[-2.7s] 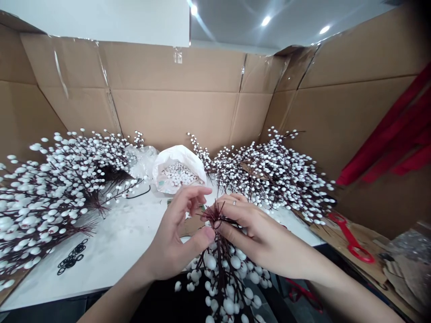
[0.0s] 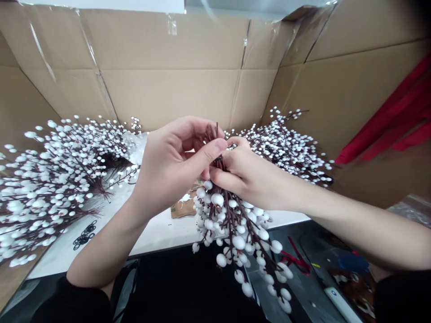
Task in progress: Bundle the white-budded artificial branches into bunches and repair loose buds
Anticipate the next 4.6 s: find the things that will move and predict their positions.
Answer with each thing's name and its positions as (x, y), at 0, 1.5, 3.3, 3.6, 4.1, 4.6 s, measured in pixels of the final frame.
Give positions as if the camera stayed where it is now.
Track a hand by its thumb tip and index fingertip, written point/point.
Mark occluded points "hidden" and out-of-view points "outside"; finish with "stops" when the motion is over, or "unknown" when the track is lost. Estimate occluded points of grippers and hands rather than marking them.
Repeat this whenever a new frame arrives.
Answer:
bunch of white-budded branches: (232, 215) (215, 226) (217, 140) (215, 140) (202, 138) (200, 141)
black elastic band: hidden hidden hidden (132, 191) (181, 132) (180, 133)
left hand: (225, 144)/(224, 144) (197, 150)/(193, 151) (103, 215)/(100, 219) (133, 189)/(132, 192) (181, 133)/(181, 133) (181, 131)/(180, 132)
right hand: (208, 170)/(211, 186) (184, 165)/(180, 188) (192, 129)/(188, 136) (193, 133)/(189, 140) (190, 125)/(187, 133) (190, 127)/(188, 134)

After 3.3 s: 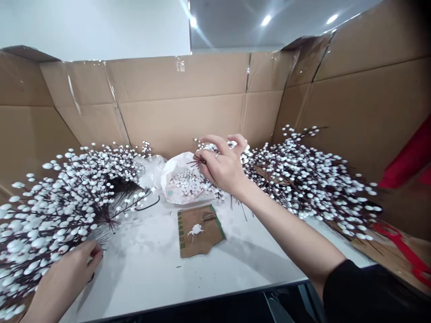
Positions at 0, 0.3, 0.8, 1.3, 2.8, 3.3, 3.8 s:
bunch of white-budded branches: (230, 169) (229, 169) (213, 166) (212, 170) (229, 167) (212, 183) (212, 187)
black elastic band: hidden (137, 225) (190, 162) (190, 163) (195, 154) (202, 161) (205, 164)
left hand: (104, 252)/(101, 257) (138, 222)/(137, 226) (190, 163)/(190, 162) (191, 160)/(190, 162) (190, 171)/(199, 166) (200, 179)/(208, 175) (200, 181)/(214, 178)
right hand: (202, 158)/(198, 164) (203, 161)/(199, 168) (200, 154)/(197, 161) (200, 155)/(197, 162) (215, 149)/(213, 155) (204, 156)/(204, 162) (203, 162)/(202, 168)

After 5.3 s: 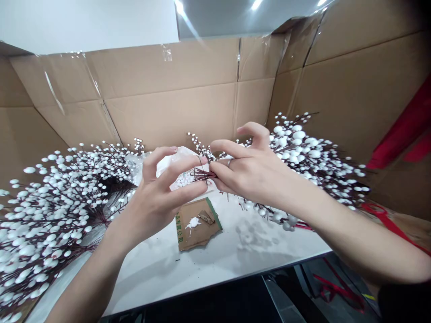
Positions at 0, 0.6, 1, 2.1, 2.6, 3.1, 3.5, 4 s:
bunch of white-budded branches: (273, 175) (290, 181) (294, 183) (240, 238) (278, 194) (287, 192) (286, 191) (274, 203)
black elastic band: (204, 167) (205, 183) (207, 187) (210, 184) (210, 198) (202, 211) (200, 209) (208, 210)
left hand: (189, 187)/(204, 192) (184, 199)/(203, 206) (188, 206)/(204, 208) (203, 182)/(199, 198) (212, 192)/(196, 211) (207, 205)/(205, 214) (205, 204)/(202, 212) (210, 197)/(209, 210)
right hand: (213, 168)/(218, 176) (222, 170)/(228, 181) (223, 174)/(229, 189) (218, 187)/(215, 204) (222, 195)/(225, 205) (224, 195)/(231, 208) (224, 196)/(230, 208) (223, 205)/(228, 214)

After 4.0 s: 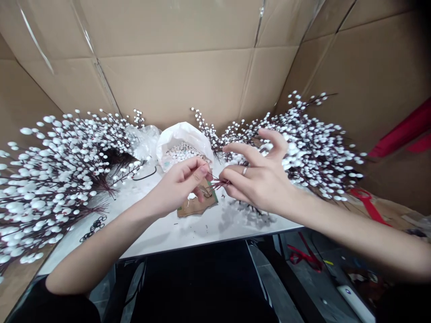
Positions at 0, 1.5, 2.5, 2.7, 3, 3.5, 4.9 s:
bunch of white-budded branches: (276, 175) (262, 270) (288, 238) (293, 219) (300, 212) (304, 199) (314, 199)
black elastic band: (211, 179) (224, 227) (210, 191) (210, 190) (208, 190) (206, 184) (201, 202)
left hand: (215, 166)/(212, 179) (244, 236)/(207, 239) (209, 200)/(209, 185) (209, 184)/(203, 185) (209, 184)/(203, 187) (203, 180)/(200, 180) (203, 196)/(198, 202)
right hand: (226, 175)/(229, 185) (223, 210)/(228, 244) (226, 189)/(229, 197) (227, 187)/(228, 195) (231, 190)/(226, 199) (230, 180)/(229, 190) (232, 197)/(230, 195)

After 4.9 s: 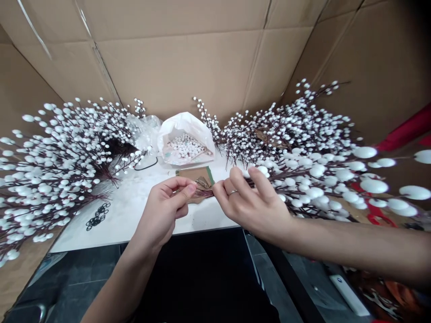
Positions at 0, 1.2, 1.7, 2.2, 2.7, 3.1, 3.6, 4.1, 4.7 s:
bunch of white-budded branches: (310, 187) (338, 169) (345, 178) (352, 175) (346, 181) (327, 179) (302, 192) (244, 238) (247, 241)
black elastic band: (199, 188) (199, 189) (200, 196) (201, 197) (194, 196) (190, 189) (202, 179) (205, 172) (204, 177)
left hand: (201, 183)/(197, 189) (196, 178)/(194, 191) (192, 194)/(196, 199) (183, 201)/(198, 198) (182, 195)/(191, 196) (177, 192)/(188, 192) (188, 185)/(195, 184) (197, 178)/(203, 176) (191, 176)/(196, 178)
right hand: (230, 185)/(228, 183) (244, 181)/(238, 174) (241, 189)/(237, 180) (245, 184)/(239, 179) (246, 178)/(235, 185) (228, 172)/(225, 186) (221, 162)/(223, 177) (202, 168)/(211, 192) (201, 177)/(210, 207)

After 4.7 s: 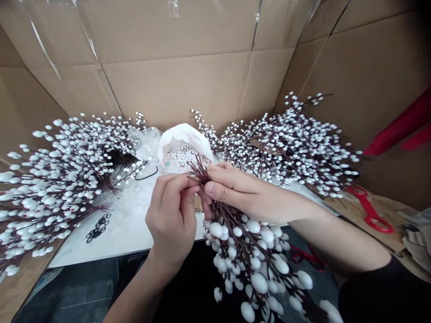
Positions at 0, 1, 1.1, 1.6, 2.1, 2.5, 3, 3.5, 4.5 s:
bunch of white-budded branches: (242, 242) (236, 223) (234, 221) (226, 224) (225, 234) (216, 223) (215, 238) (212, 235) (217, 227)
black elastic band: (202, 185) (220, 147) (219, 145) (211, 159) (214, 166) (224, 170) (223, 168) (220, 170) (185, 155)
left hand: (190, 184)/(195, 186) (211, 172)/(215, 161) (215, 168)/(220, 164) (219, 168)/(225, 163) (227, 173)/(229, 178) (229, 180)/(230, 181) (218, 178)/(222, 171) (228, 189)/(239, 184) (190, 157)/(199, 158)
right hand: (199, 185)/(209, 212) (215, 145)/(212, 161) (213, 145)/(211, 163) (208, 157)/(197, 163) (215, 173)/(209, 166) (225, 182)/(227, 160) (219, 166)/(226, 159) (218, 165)/(219, 161) (210, 172)/(203, 174)

